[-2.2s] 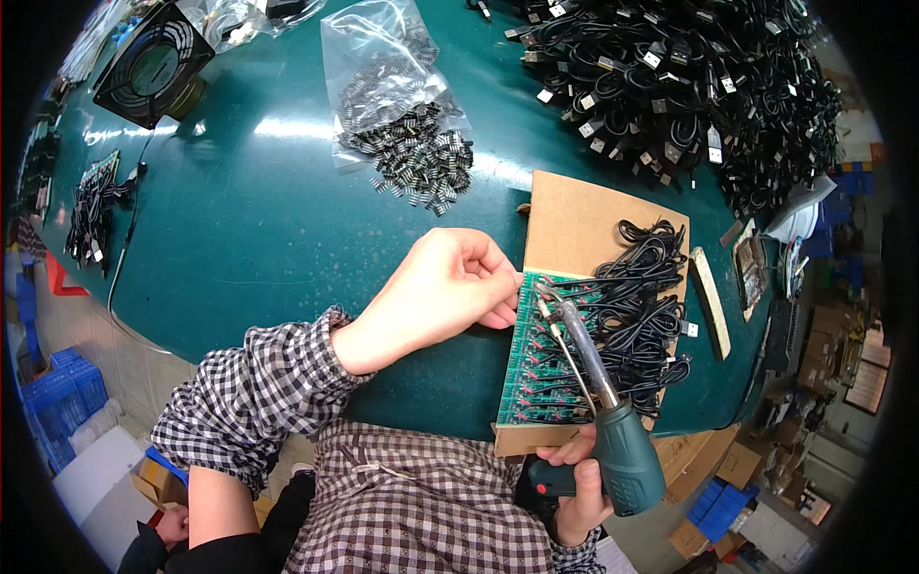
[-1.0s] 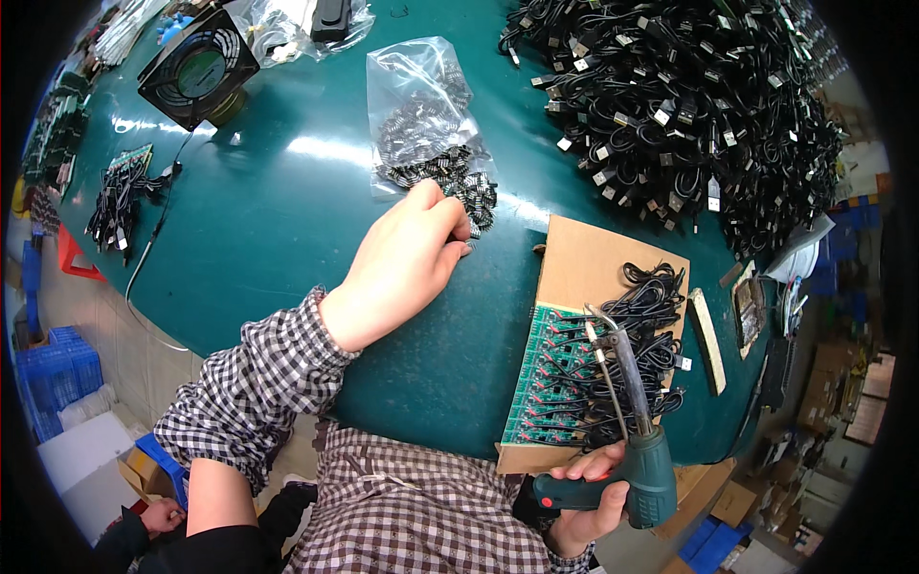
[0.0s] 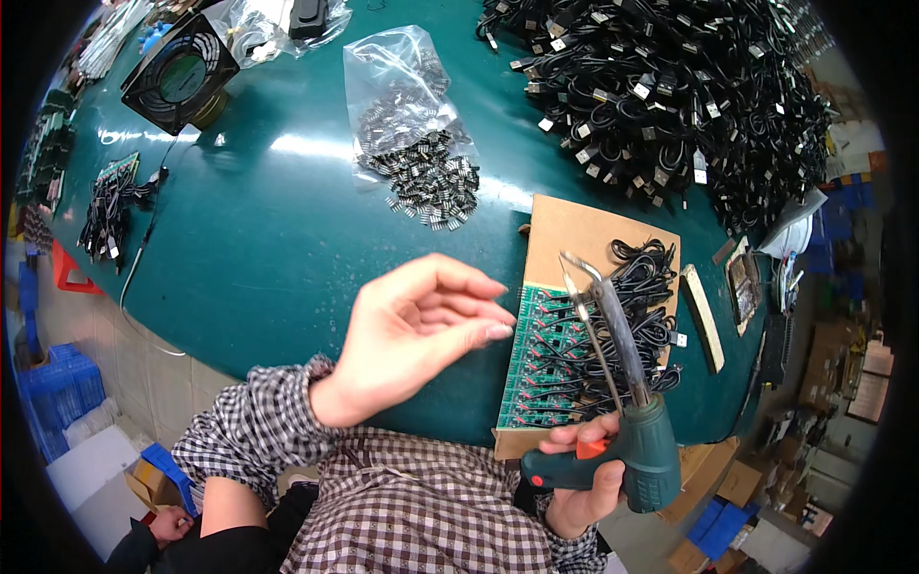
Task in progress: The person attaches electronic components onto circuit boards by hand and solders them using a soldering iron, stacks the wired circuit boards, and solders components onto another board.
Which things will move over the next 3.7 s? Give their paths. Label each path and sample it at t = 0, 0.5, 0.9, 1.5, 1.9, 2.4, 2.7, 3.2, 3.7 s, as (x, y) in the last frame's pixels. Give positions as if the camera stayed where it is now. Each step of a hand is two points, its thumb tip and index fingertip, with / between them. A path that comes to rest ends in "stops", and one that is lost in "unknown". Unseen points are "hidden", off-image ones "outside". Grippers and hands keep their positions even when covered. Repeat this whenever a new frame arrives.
green soldering gun: (642, 416) (633, 396) (641, 395) (636, 427) (628, 434) (619, 440) (607, 438) (603, 433) (602, 429)
small black pin connector: (510, 327) (563, 413) (559, 413) (517, 304) stops
left hand: (491, 329)/(489, 289) (535, 411)/(552, 375) (540, 422)/(548, 407) (510, 304)/(506, 308) stops
right hand: (616, 462)/(607, 410) (547, 426)/(589, 397) (551, 432)/(598, 398) (583, 458)/(602, 431) (581, 463)/(595, 441) (581, 468)/(589, 444) (578, 470)/(586, 435) (574, 467)/(577, 443) (571, 462)/(576, 437)

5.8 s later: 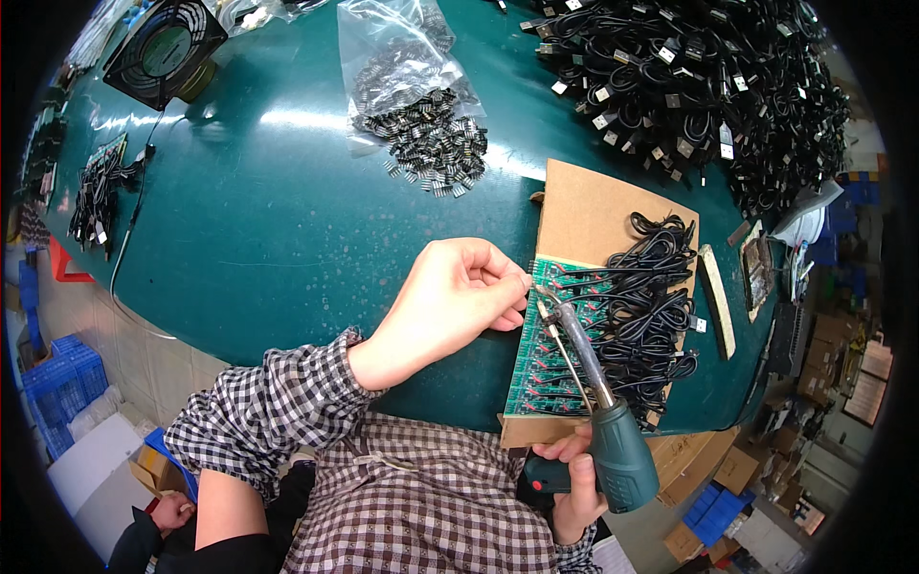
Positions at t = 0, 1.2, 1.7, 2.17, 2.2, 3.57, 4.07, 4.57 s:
green soldering gun: (610, 419) (646, 420) (652, 416) (658, 412) (660, 410) (641, 426) (614, 433) (608, 428)
small black pin connector: hidden hidden hidden (481, 217) (493, 244) (525, 296) stops
right hand: (577, 454)/(581, 423) (623, 460)/(617, 423) (632, 460)/(618, 419) (626, 458)/(622, 410) (618, 455)/(622, 407) (618, 469)/(607, 420) (586, 470)/(581, 442) (580, 464)/(582, 431)

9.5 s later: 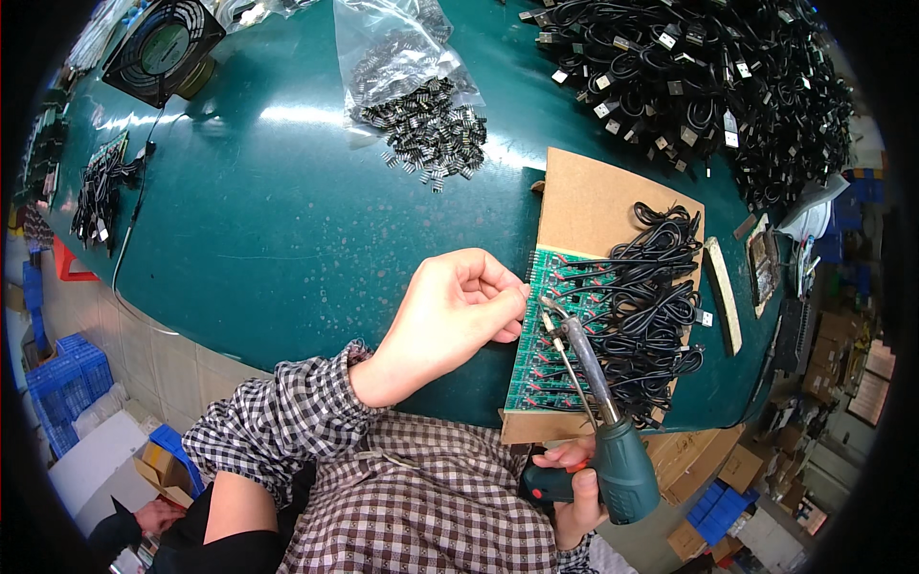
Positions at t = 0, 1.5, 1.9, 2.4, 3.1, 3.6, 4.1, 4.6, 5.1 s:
green soldering gun: (615, 430) (611, 431) (610, 431) (645, 428) (661, 405) (656, 407) (648, 396) (637, 400) (647, 429)
small black pin connector: hidden hidden hidden hidden hidden (430, 197) (574, 416) (555, 420) (523, 308)
right hand: (586, 466)/(579, 444) (582, 468)/(576, 450) (581, 469)/(581, 441) (617, 471)/(611, 428) (640, 455)/(619, 408) (634, 458)/(616, 411) (547, 432)/(595, 402) (544, 436)/(585, 411) (584, 456)/(597, 431)

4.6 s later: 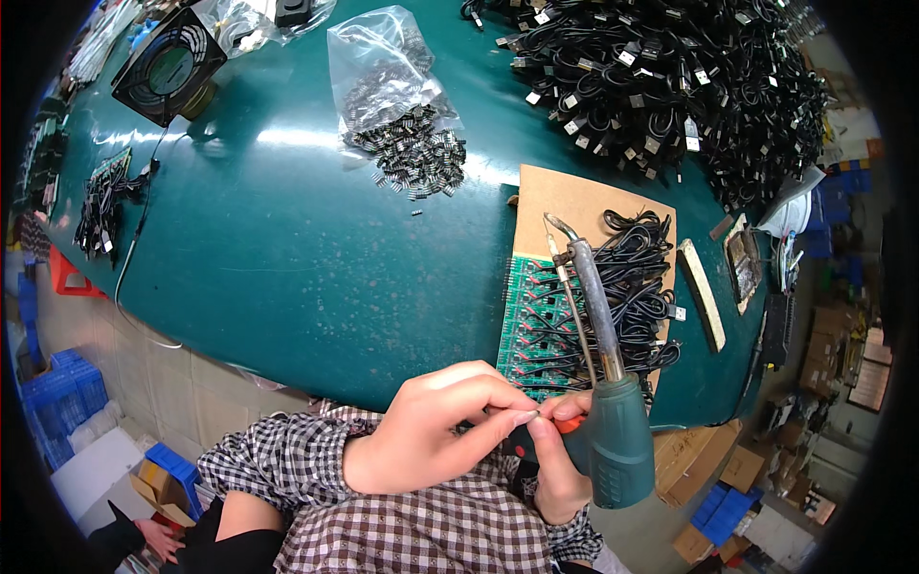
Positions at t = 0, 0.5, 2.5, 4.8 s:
green soldering gun: (615, 390) (627, 418) (587, 430) (591, 439)
small black pin connector: (537, 412) (502, 310) stops
left hand: (515, 419)/(527, 401) (496, 313)/(495, 317) (502, 307)/(496, 314) (502, 308)/(497, 315)
right hand: (528, 429)/(565, 402) (568, 446)/(580, 423) (558, 464)/(551, 452) (559, 475)/(559, 449)

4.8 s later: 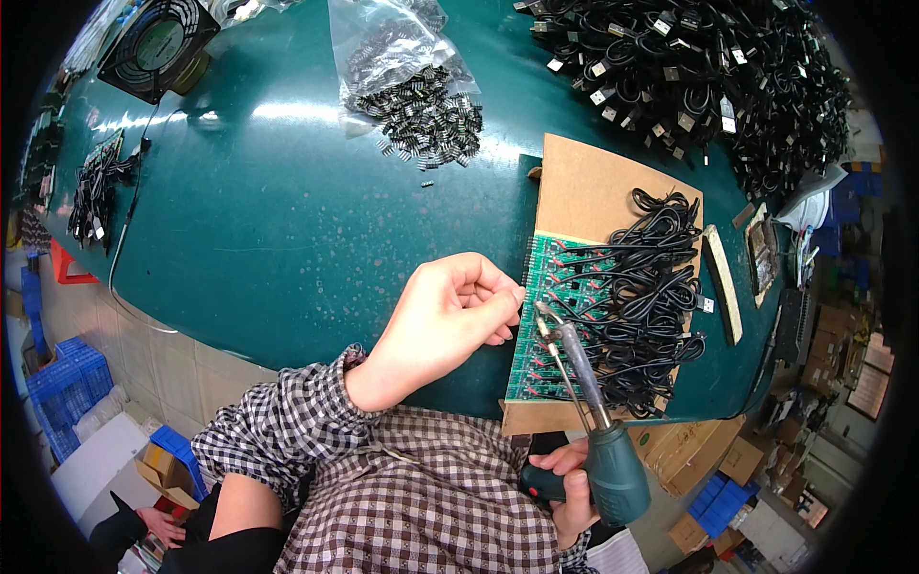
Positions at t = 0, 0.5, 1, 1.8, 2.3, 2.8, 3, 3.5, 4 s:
green soldering gun: (606, 435) (605, 431) (613, 433) (644, 412) (647, 408) (658, 389) (648, 393) (650, 432) (636, 453)
small black pin connector: (427, 185) (427, 185) (427, 185) (427, 185) (529, 379) (564, 415) (557, 413) (517, 310) (516, 309)
left hand: (518, 292)/(512, 299) (515, 292)/(510, 298) (514, 293)/(511, 302) (415, 195)/(408, 179) (511, 381)/(517, 372) (538, 424)/(565, 405) (532, 423)/(546, 408) (507, 315)/(505, 313) (511, 315)/(503, 313)
right hand: (572, 474)/(572, 444) (573, 469)/(567, 450) (583, 470)/(579, 450) (621, 461)/(608, 415) (582, 450)/(608, 396) (557, 422)/(605, 394) (552, 427)/(601, 403) (578, 459)/(609, 424) (583, 480)/(600, 449)

